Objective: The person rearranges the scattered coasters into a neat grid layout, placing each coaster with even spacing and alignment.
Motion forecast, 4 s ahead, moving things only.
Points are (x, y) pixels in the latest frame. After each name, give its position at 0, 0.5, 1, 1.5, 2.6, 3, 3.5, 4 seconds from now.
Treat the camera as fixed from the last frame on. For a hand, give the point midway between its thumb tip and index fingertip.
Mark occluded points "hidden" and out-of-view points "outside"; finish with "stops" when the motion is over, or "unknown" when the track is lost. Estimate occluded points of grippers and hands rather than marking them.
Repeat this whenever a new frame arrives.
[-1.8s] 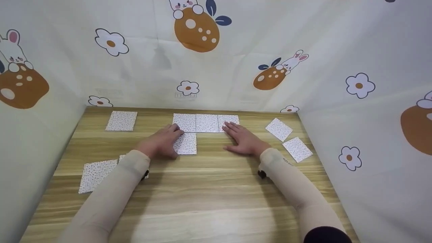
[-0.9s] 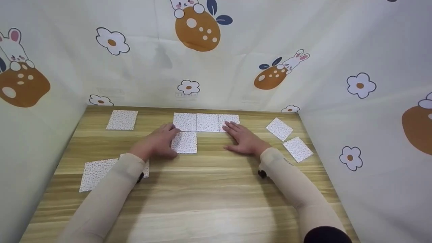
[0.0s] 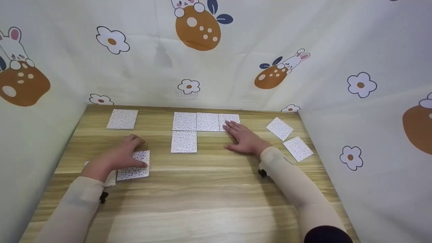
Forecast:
white speckled square coaster: (134, 165) (134, 165) (134, 164) (134, 164) (150, 155) (171, 148) (195, 141) (204, 140)
left hand: (144, 156) (138, 165) (137, 167) (137, 167) (152, 157) (171, 150) (194, 143) (204, 142)

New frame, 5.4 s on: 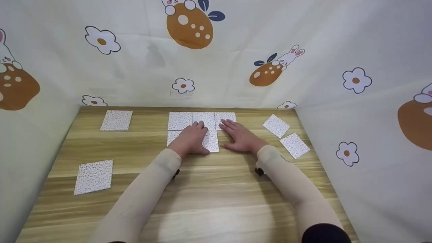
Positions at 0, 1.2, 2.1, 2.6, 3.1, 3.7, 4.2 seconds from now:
left hand: (205, 145) (205, 144) (196, 140) (193, 139) (198, 134) unknown
right hand: (218, 137) (218, 136) (219, 135) (230, 145) (234, 158) (249, 155) (284, 142)

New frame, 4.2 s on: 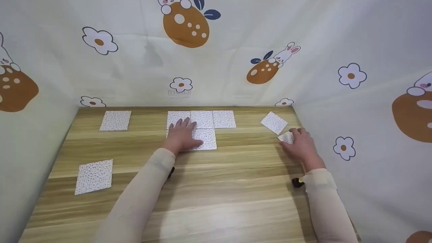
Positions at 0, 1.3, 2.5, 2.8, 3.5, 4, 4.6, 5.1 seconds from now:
white speckled square coaster: (292, 142) (289, 140) (241, 139) (233, 139) (227, 136) stops
right hand: (282, 138) (284, 144) (236, 145) (228, 144) (224, 142) stops

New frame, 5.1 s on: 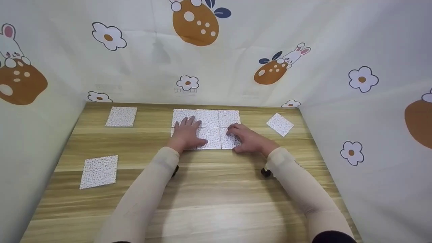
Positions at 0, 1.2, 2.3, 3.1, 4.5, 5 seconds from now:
white speckled square coaster: (280, 124) (280, 124) (280, 124) (270, 125) (239, 151) (237, 156)
right hand: (228, 144) (263, 124) (273, 124) (264, 127) (232, 155) (230, 160)

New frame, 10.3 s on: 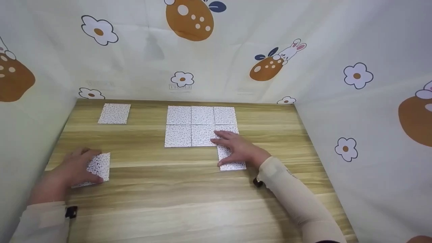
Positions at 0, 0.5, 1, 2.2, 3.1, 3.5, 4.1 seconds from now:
white speckled square coaster: (91, 169) (92, 168) (95, 167) (152, 156) (197, 156) (201, 157) (204, 158)
left hand: (98, 168) (98, 169) (101, 165) (156, 157) (201, 159) (205, 159) (207, 159)

